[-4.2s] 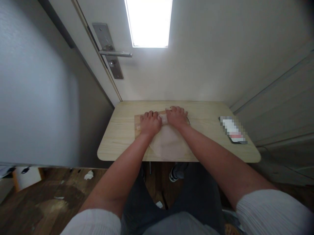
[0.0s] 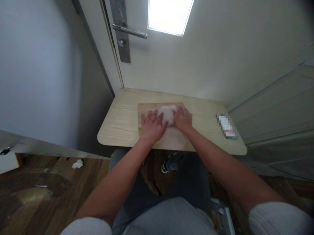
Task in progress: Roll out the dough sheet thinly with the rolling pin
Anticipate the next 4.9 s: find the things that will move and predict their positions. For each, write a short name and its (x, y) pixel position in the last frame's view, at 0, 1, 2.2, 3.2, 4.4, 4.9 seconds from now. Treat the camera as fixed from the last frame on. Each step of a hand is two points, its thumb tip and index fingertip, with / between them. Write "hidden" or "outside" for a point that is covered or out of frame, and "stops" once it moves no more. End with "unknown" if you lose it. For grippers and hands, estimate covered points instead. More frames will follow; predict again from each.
wooden rolling pin: (169, 124) (166, 114) (167, 117) (166, 114) (164, 106) (162, 101)
left hand: (167, 122)/(163, 114) (161, 105)/(159, 101) (162, 110)/(160, 106) (162, 104)/(159, 103) (160, 96)/(157, 97) (158, 91)/(155, 93)
right hand: (175, 113)/(176, 107) (171, 102)/(172, 98) (172, 107)/(174, 103) (170, 103)/(172, 99) (167, 98)/(169, 95) (165, 95)/(164, 94)

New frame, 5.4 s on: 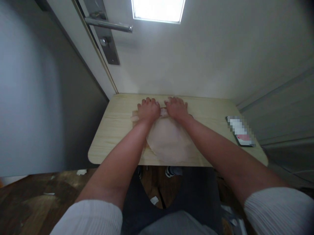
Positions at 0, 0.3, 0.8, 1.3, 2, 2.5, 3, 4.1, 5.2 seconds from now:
wooden rolling pin: (163, 111) (167, 121) (172, 143) (150, 130) (135, 125) (128, 121) (118, 122) (134, 124) (177, 131)
pale dough sheet: (169, 136) (169, 136) (169, 136) (173, 133) (170, 133) (166, 132) (161, 139) (172, 134) (176, 132)
left hand: (157, 103)/(155, 103) (162, 114)/(159, 109) (166, 141)/(164, 133) (147, 140)/(145, 133) (132, 135)/(130, 129) (126, 132)/(124, 128) (118, 131)/(115, 127) (136, 128)/(133, 128) (171, 136)/(172, 130)

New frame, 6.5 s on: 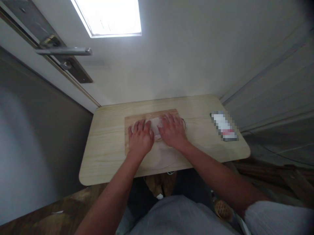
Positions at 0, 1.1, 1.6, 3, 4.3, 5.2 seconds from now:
wooden rolling pin: (156, 135) (156, 131) (155, 124) (156, 126) (156, 136) (147, 132)
left hand: (151, 131)/(151, 122) (151, 127)/(150, 119) (150, 120)/(149, 114) (152, 124)/(148, 117) (153, 139)/(150, 131) (143, 134)/(139, 125)
right hand: (160, 127)/(161, 118) (158, 123)/(161, 115) (156, 116)/(160, 110) (159, 123)/(161, 115) (162, 129)/(164, 119) (148, 118)/(150, 110)

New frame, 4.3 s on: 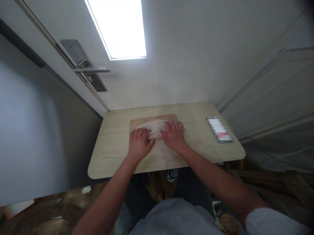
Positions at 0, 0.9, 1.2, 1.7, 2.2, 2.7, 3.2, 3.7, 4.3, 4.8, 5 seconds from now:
wooden rolling pin: (156, 136) (149, 132) (146, 128) (145, 125) (148, 133) (149, 132) (145, 124) (144, 124) (149, 135) (143, 143) (141, 142)
left hand: (154, 138)/(151, 131) (145, 133)/(142, 127) (143, 128)/(140, 123) (139, 124)/(138, 120) (143, 133)/(141, 127) (145, 131)/(141, 125) (140, 123)/(138, 119) (138, 121)/(136, 117) (144, 141)/(141, 136) (141, 152)/(138, 148) (138, 151)/(135, 147)
right hand: (162, 130)/(164, 122) (150, 121)/(152, 115) (147, 117)/(150, 111) (145, 114)/(149, 110) (150, 121)/(153, 115) (150, 123)/(152, 117) (147, 118)/(149, 114) (144, 115)/(149, 111) (155, 125)/(156, 117) (143, 127)/(145, 119) (139, 125)/(140, 117)

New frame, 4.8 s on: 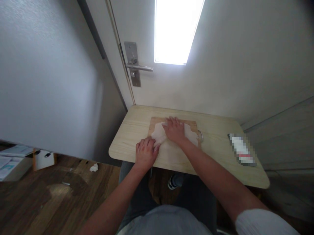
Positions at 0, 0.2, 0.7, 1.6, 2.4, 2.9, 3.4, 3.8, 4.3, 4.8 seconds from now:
wooden rolling pin: (161, 140) (159, 138) (157, 135) (173, 137) (179, 136) (179, 138) (176, 144) (177, 139) (176, 133) (178, 134)
left hand: (158, 146)/(156, 142) (156, 145)/(153, 141) (157, 138)/(154, 135) (163, 127)/(160, 130) (174, 121)/(170, 116) (172, 124)/(170, 118) (167, 137)/(165, 131) (168, 131)/(167, 125) (168, 124)/(168, 118) (172, 132)/(170, 125)
right hand: (164, 125)/(166, 119) (160, 122)/(163, 116) (155, 117)/(159, 111) (181, 144)/(182, 139) (188, 142)/(189, 137) (187, 143)/(188, 140) (185, 150)/(187, 146) (187, 141)/(188, 134) (185, 130)/(187, 124) (183, 137)/(185, 130)

